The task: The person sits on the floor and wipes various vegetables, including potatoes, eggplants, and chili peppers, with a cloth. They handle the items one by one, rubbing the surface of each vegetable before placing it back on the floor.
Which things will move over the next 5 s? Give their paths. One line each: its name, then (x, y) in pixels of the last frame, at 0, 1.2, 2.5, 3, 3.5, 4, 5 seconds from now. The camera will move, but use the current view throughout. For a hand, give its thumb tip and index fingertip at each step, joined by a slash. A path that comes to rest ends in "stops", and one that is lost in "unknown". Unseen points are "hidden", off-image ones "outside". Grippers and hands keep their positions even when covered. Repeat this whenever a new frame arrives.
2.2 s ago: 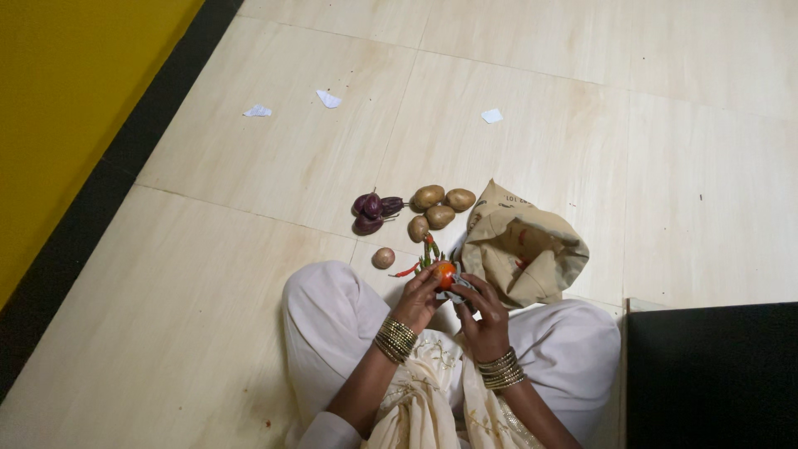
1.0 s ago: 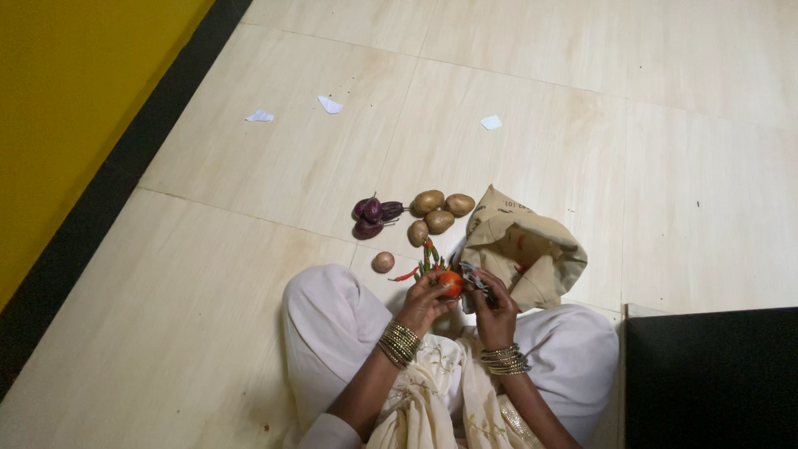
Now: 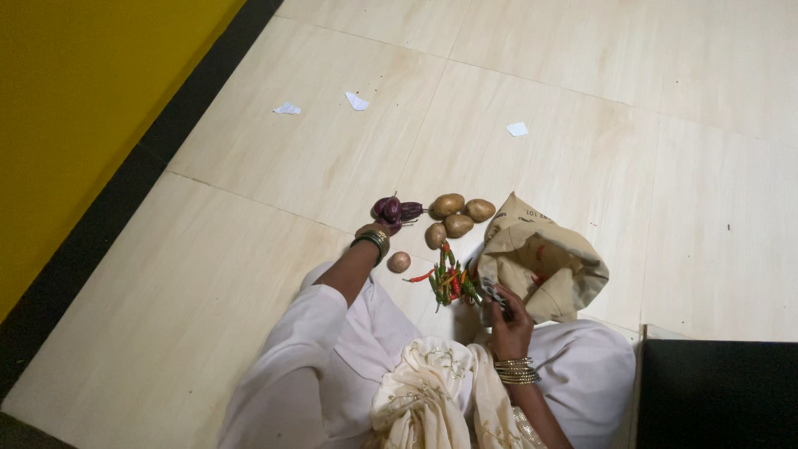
grey patterned cloth: (494, 294) (547, 282) (493, 301) (478, 301) (471, 300) (481, 294) (518, 289)
red chili pepper: hidden hidden (455, 275) (462, 283) (457, 295) (468, 296) hidden
left hand: (389, 250)/(388, 235) (527, 266)/(525, 268) (461, 280)/(459, 269) (468, 289)/(471, 278) (465, 306)/(473, 293) (464, 308)/(473, 294) (490, 417)/(517, 393)
right hand: (493, 303)/(496, 288) (553, 287)/(562, 281) (497, 320)/(499, 296) (482, 316)/(480, 292) (476, 322)/(472, 298) (484, 316)/(483, 291) (521, 295)/(527, 275)

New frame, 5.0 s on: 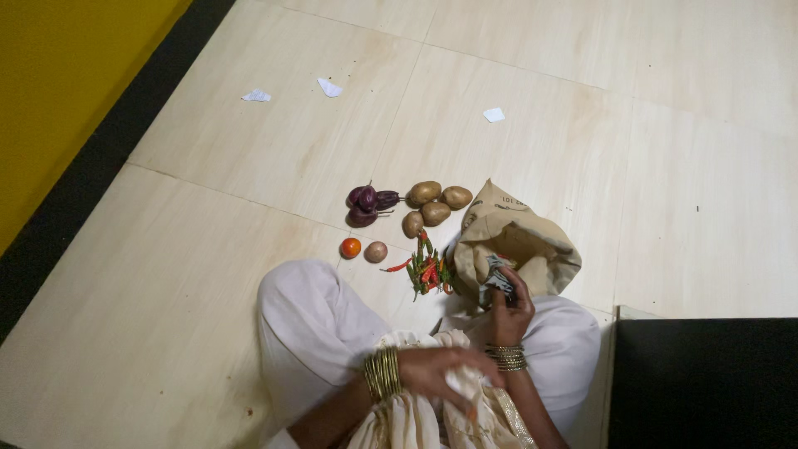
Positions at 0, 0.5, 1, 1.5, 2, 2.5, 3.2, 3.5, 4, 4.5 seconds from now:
grey patterned cloth: (495, 283) (480, 275) (480, 282) (510, 276) (501, 284) (478, 289) (461, 287) (464, 282) (472, 278) (513, 279)
red chili pepper: hidden hidden hidden hidden hidden hidden (450, 273) (455, 277) (452, 276) (414, 266)
left hand: (467, 414)/(493, 388) (430, 347)/(433, 323) (449, 296)/(445, 259) (510, 254)/(509, 246) (514, 259)/(515, 254) (461, 274)/(458, 270) (454, 280)/(453, 275) (453, 283)/(455, 277) (445, 278)/(447, 274) (413, 253)/(413, 250)
right hand: (498, 289)/(504, 269) (481, 286)/(483, 265) (480, 290)/(483, 271) (510, 295)/(520, 271) (505, 296)/(512, 277) (484, 309)/(482, 286) (469, 309)/(465, 283) (470, 305)/(466, 280) (475, 298)/(474, 274) (517, 300)/(524, 275)

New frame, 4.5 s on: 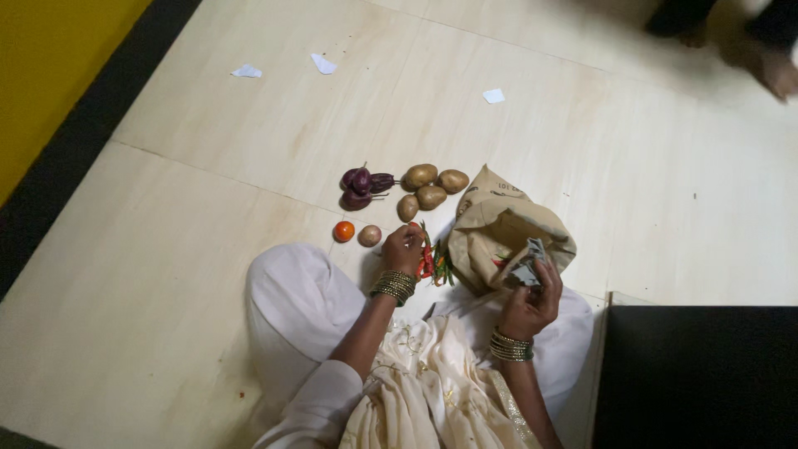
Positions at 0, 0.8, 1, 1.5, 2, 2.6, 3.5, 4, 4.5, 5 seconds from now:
grey patterned cloth: (526, 263) (519, 266) (487, 268) (474, 276) (528, 262) (551, 264) (499, 265) (533, 259) (532, 262) (524, 270)
red chili pepper: hidden (508, 248) (495, 241) (479, 258) (440, 245) hidden hidden hidden hidden hidden
green chili pepper: hidden hidden hidden hidden hidden hidden (483, 251) (455, 250) hidden hidden
left hand: (420, 234)/(420, 231) (502, 249)/(503, 243) (483, 251)/(491, 239) (467, 271)/(474, 255) (437, 246)/(439, 241) (519, 249)/(520, 243) (481, 257)/(486, 247) (447, 249)/(447, 249) (513, 236)/(516, 224) (517, 227)/(511, 222)
right hand: (529, 285)/(538, 260) (522, 289)/(530, 262) (487, 294)/(489, 269) (481, 299)/(477, 275) (530, 286)/(536, 260) (549, 286)/(561, 262) (506, 283)/(505, 262) (533, 277)/(539, 258) (536, 287)/(543, 263) (524, 294)/(533, 270)

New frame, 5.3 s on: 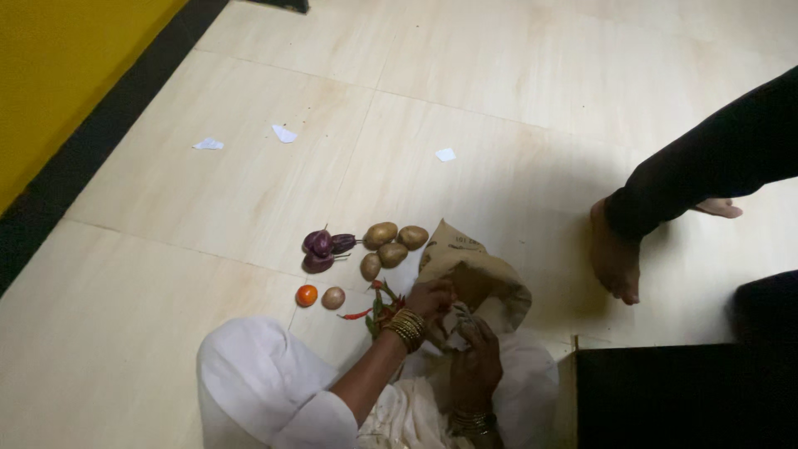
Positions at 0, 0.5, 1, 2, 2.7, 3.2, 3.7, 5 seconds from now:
grey patterned cloth: (460, 324) (438, 334) (447, 324) (437, 324) (522, 298) (542, 288) hidden hidden
beige cloth bag: (471, 281) (471, 281) (471, 281) (471, 281) (478, 279) (490, 270) stops
bunch of red and green chilies: (383, 309) (383, 309) (383, 309) (383, 309) (383, 309) (410, 310) (411, 312) (407, 302)
left hand: (450, 295)/(455, 285) (436, 312)/(436, 304) (434, 327)/(440, 317) (431, 315)/(430, 311) (457, 295)/(435, 269) (425, 280)/(415, 268) (397, 334)/(385, 281) (404, 336)/(391, 275)
right hand: (464, 348)/(465, 326) (449, 348)/(442, 328) (450, 344)/(447, 324) (450, 336)/(444, 315) (514, 321)/(522, 302) (551, 282)/(549, 276) (441, 318)/(438, 305) (419, 298)/(425, 280)

